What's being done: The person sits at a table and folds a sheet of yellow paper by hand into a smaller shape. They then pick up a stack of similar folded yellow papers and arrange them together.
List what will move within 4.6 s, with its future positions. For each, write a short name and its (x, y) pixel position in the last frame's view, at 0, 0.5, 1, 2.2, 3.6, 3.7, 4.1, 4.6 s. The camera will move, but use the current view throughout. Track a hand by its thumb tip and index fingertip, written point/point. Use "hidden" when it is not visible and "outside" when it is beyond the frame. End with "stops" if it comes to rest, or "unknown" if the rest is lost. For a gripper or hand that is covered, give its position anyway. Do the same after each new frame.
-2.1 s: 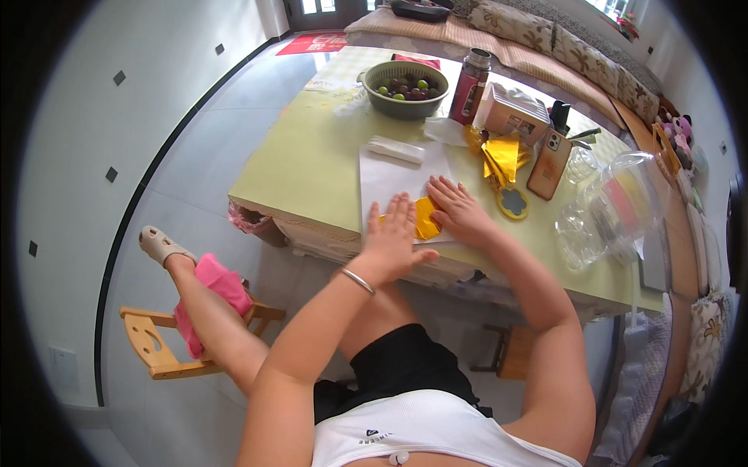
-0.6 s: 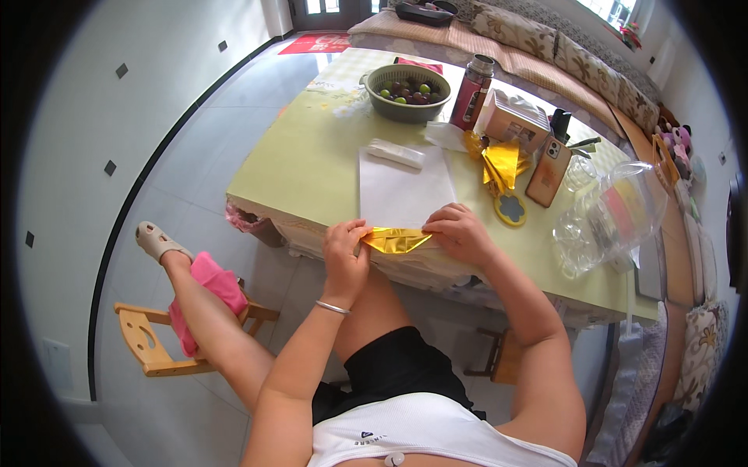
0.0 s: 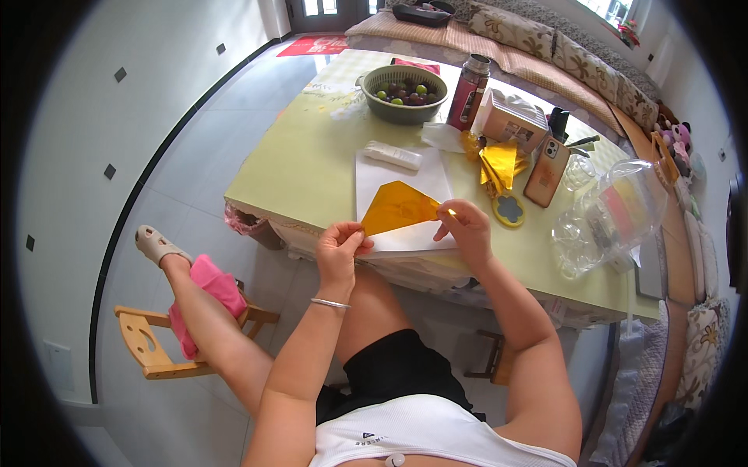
folded gold foil paper: (399, 208) (391, 216) (390, 223) (510, 154) (522, 168) stops
left hand: (357, 227)/(358, 226) (354, 238)/(354, 234) (358, 243)/(357, 242) (373, 255)/(370, 238) (358, 205)/(370, 211) (358, 209)/(370, 211) (355, 214)/(371, 212) (350, 219)/(370, 212)
right hand: (440, 216)/(438, 208) (432, 214)/(427, 214) (430, 221)/(429, 222) (515, 152)/(521, 149) (415, 227)/(415, 221) (411, 232)/(412, 223) (405, 233)/(407, 225) (397, 229)/(396, 221)

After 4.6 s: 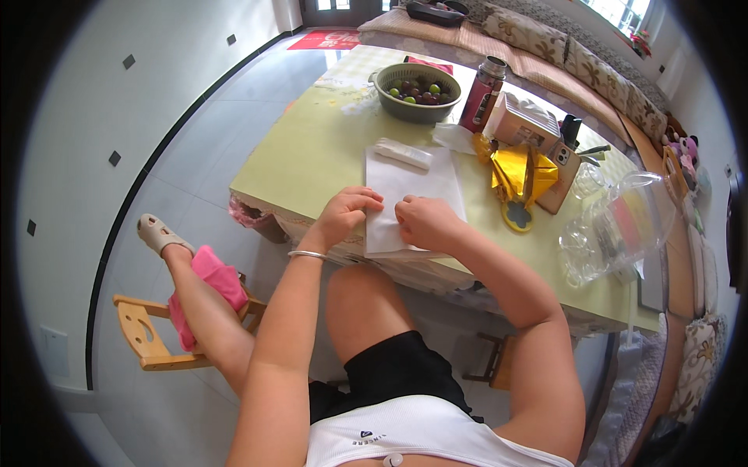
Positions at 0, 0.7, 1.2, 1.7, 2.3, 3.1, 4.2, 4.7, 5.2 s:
gold foil sheet with white back: (397, 210) (400, 223) (419, 202) (417, 203) (419, 204) (419, 198) (418, 203) (422, 206) (420, 209)
left hand: (359, 216)/(380, 210) (372, 211)/(381, 205) (376, 196)/(368, 202) (372, 196)/(363, 204) (373, 189)/(364, 191) (423, 242)/(423, 199) (370, 193)/(365, 177) (373, 180)/(374, 179) (370, 188)/(368, 195)
right hand: (406, 229)/(405, 220) (408, 218)/(408, 216) (460, 200)/(463, 202) (452, 193)/(463, 201) (451, 193)/(461, 199) (435, 212)/(434, 187) (447, 183)/(457, 166) (455, 176)/(452, 176) (452, 183)/(450, 190)

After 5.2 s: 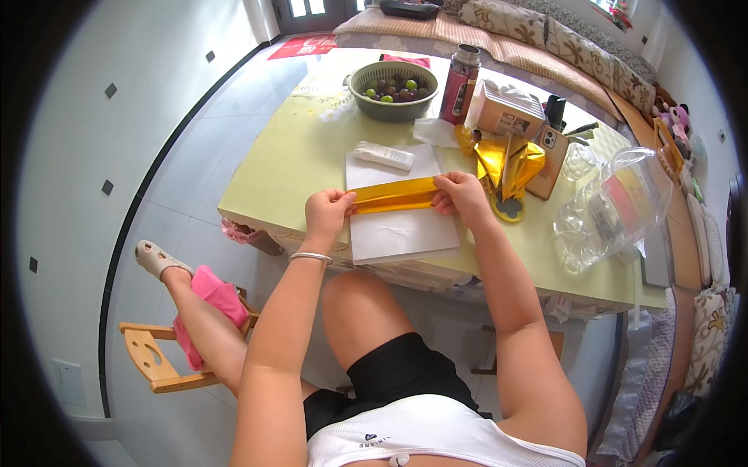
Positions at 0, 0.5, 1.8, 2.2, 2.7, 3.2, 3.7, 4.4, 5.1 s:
gold foil sheet with white back: (400, 211) (401, 217) (397, 218) (397, 215) (397, 217) (406, 172) (391, 239) (401, 225) (397, 218)
left hand: (353, 194)/(353, 201) (355, 203)/(347, 208) (347, 219)/(373, 203) (375, 214)/(375, 181) (389, 245)/(363, 203) (376, 157)/(379, 158) (359, 215)/(374, 215) (386, 264)/(386, 256) (378, 256)/(376, 252)
right hand: (436, 180)/(435, 187) (436, 192)/(441, 201) (409, 237)/(420, 193) (423, 222)/(429, 191) (429, 207)/(426, 197) (422, 151)/(422, 134) (432, 235)/(415, 209) (432, 260)/(424, 248) (430, 241)/(432, 236)

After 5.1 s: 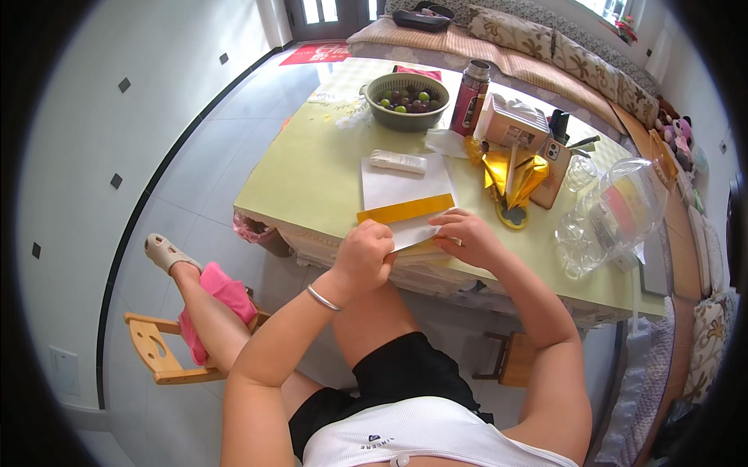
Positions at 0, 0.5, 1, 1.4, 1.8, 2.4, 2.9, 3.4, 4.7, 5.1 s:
gold foil sheet with white back: (408, 222) (404, 223) (401, 219) (403, 213) (401, 211) (402, 211) (400, 210) (397, 211) (388, 211) (385, 213)
left hand: (389, 257)/(387, 253) (384, 246)/(382, 239) (371, 221)/(361, 214) (422, 261)/(411, 219) (426, 254)/(403, 208) (426, 257)/(413, 214) (426, 257)/(407, 214) (427, 265)/(418, 216) (411, 233)/(405, 231) (402, 228)/(395, 235)
right hand: (438, 244)/(440, 239) (434, 238)/(435, 233) (427, 205)/(433, 208) (425, 202)/(434, 202) (429, 197)/(438, 199) (429, 197)/(438, 199) (427, 198)/(437, 199) (421, 211)/(419, 185) (426, 223)/(429, 219) (419, 214)/(426, 208)

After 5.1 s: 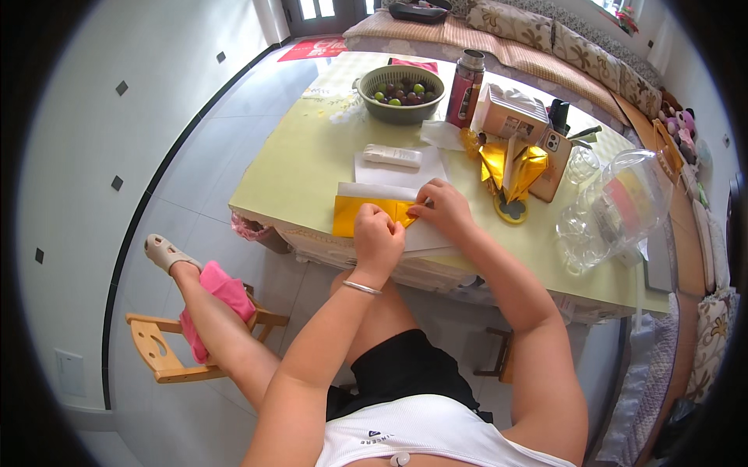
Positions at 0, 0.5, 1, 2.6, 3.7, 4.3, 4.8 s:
gold foil sheet with white back: (380, 208) (377, 205) (377, 203) (390, 228) (390, 223) (387, 225) (398, 222)
left hand: (398, 224)/(390, 230) (396, 220)/(390, 226) (398, 221)/(391, 221) (368, 240)/(373, 229) (373, 222)/(361, 228) (371, 244)/(375, 229) (390, 244)/(388, 229)
right hand: (414, 209)/(422, 202) (406, 242)/(402, 208) (402, 248)/(401, 208) (398, 248)/(405, 242) (399, 229)/(403, 223) (399, 230)/(391, 213) (412, 223)/(406, 195)

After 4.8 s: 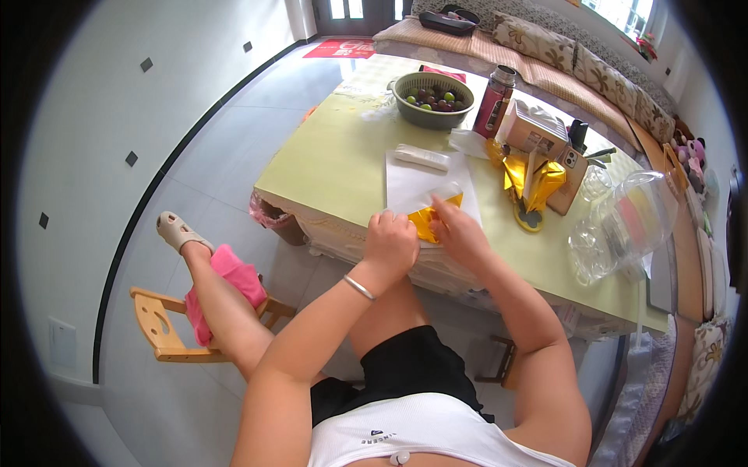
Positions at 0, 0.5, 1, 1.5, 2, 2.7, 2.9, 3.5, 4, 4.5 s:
gold foil sheet with white back: (423, 221) (432, 223) (433, 226) (427, 222) (429, 222) (393, 256) (364, 282) (300, 317) (294, 323) (301, 322)
left hand: (414, 241)/(413, 226) (415, 225)/(404, 206) (423, 236)/(417, 212) (424, 274)/(438, 235) (421, 274)/(433, 235) (366, 268)/(361, 267) (335, 305)/(329, 299) (285, 344)/(282, 342) (281, 349)/(278, 345) (288, 348)/(285, 340)
right hand: (437, 223)/(434, 196) (450, 202)/(432, 169) (441, 223)/(434, 199) (442, 230)/(442, 194) (441, 240)/(442, 195) (434, 259)/(429, 255) (399, 278)/(394, 273) (330, 309)/(327, 302) (322, 317)/(316, 309) (328, 317)/(320, 304)

